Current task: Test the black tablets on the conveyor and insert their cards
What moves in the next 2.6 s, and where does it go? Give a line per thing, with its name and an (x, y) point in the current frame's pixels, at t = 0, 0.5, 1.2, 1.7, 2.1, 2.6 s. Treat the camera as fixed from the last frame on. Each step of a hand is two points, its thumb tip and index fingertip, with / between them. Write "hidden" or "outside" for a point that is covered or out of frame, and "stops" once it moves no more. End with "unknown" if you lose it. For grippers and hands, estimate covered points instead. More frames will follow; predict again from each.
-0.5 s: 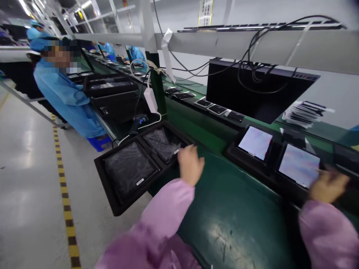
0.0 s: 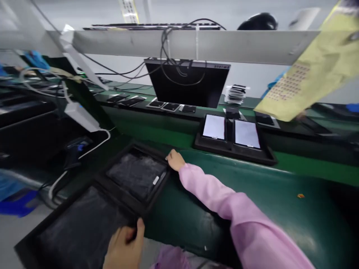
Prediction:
black foam tray with two film-covered tablets: (107, 202) (218, 224) (231, 222) stops
small SIM card: hidden outside (269, 202) (276, 203) (286, 202) hidden
right hand: (166, 155)/(169, 154) outside (274, 201)/(273, 206) (284, 203)/(280, 203) (292, 202)/(287, 200) (272, 231)/(266, 229)

